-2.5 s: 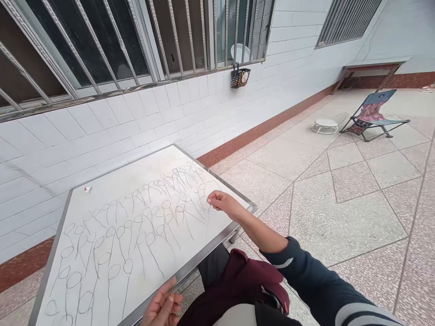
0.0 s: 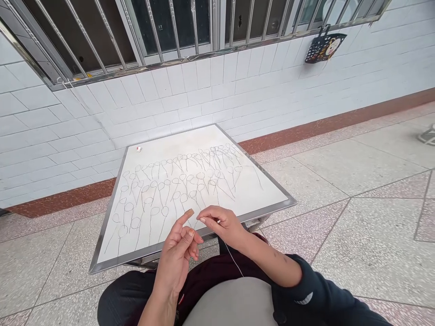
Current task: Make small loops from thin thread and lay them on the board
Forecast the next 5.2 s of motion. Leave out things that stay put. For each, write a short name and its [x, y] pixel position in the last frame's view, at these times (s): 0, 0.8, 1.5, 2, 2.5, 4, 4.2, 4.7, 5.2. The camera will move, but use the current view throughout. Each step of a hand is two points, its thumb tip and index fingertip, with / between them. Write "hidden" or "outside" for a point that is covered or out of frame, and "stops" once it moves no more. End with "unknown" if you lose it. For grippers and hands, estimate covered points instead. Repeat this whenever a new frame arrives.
thin pale thread piece: [229, 252] [231, 246] [237, 251] [239, 249] [233, 251] [223, 256] [225, 255] [225, 246] [228, 251]
left hand: [194, 228]/[192, 211] [191, 230]/[193, 214] [188, 255]/[193, 236] [173, 264]/[178, 242] [195, 235]/[192, 215] [193, 228]/[188, 209] [192, 227]/[188, 208] [183, 222]/[180, 207] [184, 218]/[183, 205]
right hand: [202, 219]/[197, 222] [203, 223]/[196, 227] [205, 241]/[203, 248] [207, 237]/[205, 244] [203, 236]/[198, 237] [204, 226]/[201, 229] [203, 225]/[200, 229] [204, 220]/[202, 224] [203, 224]/[201, 228]

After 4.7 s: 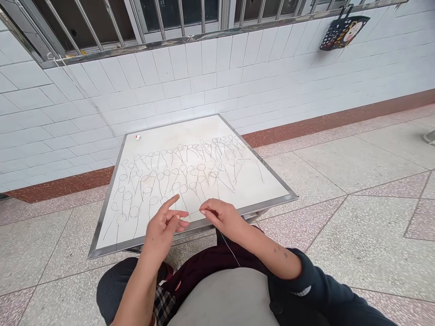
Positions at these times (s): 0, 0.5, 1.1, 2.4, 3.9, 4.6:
thin pale thread piece: [224, 238] [227, 243] [220, 248] [199, 220] [194, 216] [200, 223]
left hand: [182, 213]/[179, 198] [183, 209]/[183, 196] [198, 215]/[197, 195] [193, 209]/[188, 195] [192, 213]/[191, 192] [200, 223]/[183, 202]
right hand: [204, 212]/[201, 215] [203, 216]/[201, 219] [207, 215]/[204, 220] [201, 219]/[201, 219] [197, 218]/[196, 219] [196, 213]/[195, 212]

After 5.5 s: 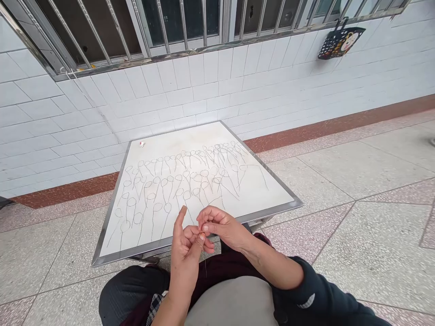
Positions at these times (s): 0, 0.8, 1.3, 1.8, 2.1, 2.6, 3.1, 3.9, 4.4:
thin pale thread piece: [203, 235] [203, 236] [201, 234] [199, 234] [199, 234] [200, 234] [201, 236] [197, 239] [204, 219]
left hand: [203, 231]/[184, 209] [203, 234]/[187, 213] [203, 232]/[187, 215] [198, 241]/[184, 221] [196, 244]/[187, 226] [202, 246]/[213, 242] [206, 246]/[214, 243] [206, 250]/[208, 234] [208, 262]/[211, 239]
right hand: [203, 227]/[200, 221] [200, 229]/[202, 225] [198, 228]/[199, 225] [202, 218]/[193, 223] [201, 220]/[194, 222] [196, 226]/[194, 231] [198, 226]/[196, 231] [197, 231]/[194, 238] [207, 216]/[201, 218]

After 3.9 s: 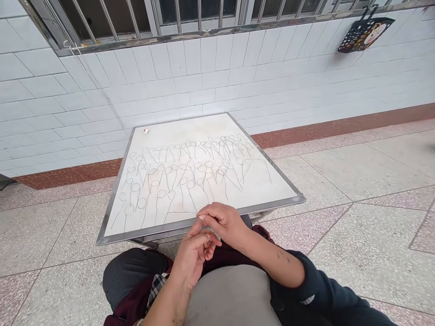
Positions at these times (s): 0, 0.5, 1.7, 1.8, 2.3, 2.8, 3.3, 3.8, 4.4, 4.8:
thin pale thread piece: [203, 224] [210, 206] [209, 229] [210, 231] [209, 226] [212, 248] [212, 248] [212, 244] [215, 228] [216, 229]
left hand: [211, 235]/[213, 220] [213, 245]/[215, 225] [209, 241]/[217, 241] [208, 242]/[216, 243] [204, 237]/[205, 227] [190, 232]/[190, 217] [185, 232]/[183, 213] [170, 227]/[165, 211] [213, 244]/[219, 242] [213, 248]/[220, 248]
right hand: [203, 216]/[200, 223] [214, 203]/[208, 204] [206, 221]/[200, 218] [207, 222]/[201, 221] [210, 221]/[203, 221] [209, 224]/[200, 225] [208, 228]/[199, 229] [209, 222]/[202, 224] [213, 213]/[207, 213] [215, 215]/[209, 217]

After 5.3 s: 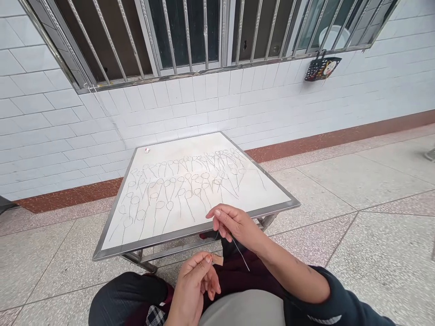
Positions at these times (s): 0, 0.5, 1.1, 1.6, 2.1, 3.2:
thin pale thread piece: [230, 237] [212, 229] [230, 234] [225, 235] [230, 234] [236, 239]
left hand: [211, 254]/[219, 267] [222, 269]/[233, 280] [192, 239]/[192, 232] [186, 223]/[186, 212] [193, 227]/[194, 214] [195, 233]/[191, 214]
right hand: [214, 214]/[207, 220] [214, 228]/[210, 229] [226, 210]/[217, 211] [217, 214]/[209, 215] [221, 214]/[213, 216] [226, 218]/[218, 220]

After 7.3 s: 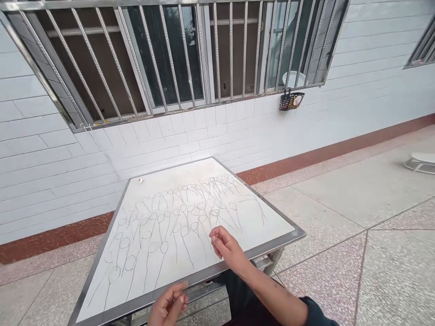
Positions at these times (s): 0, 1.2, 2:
right hand: [212, 235]/[212, 238] [181, 269]/[181, 268] [187, 267]/[185, 256]

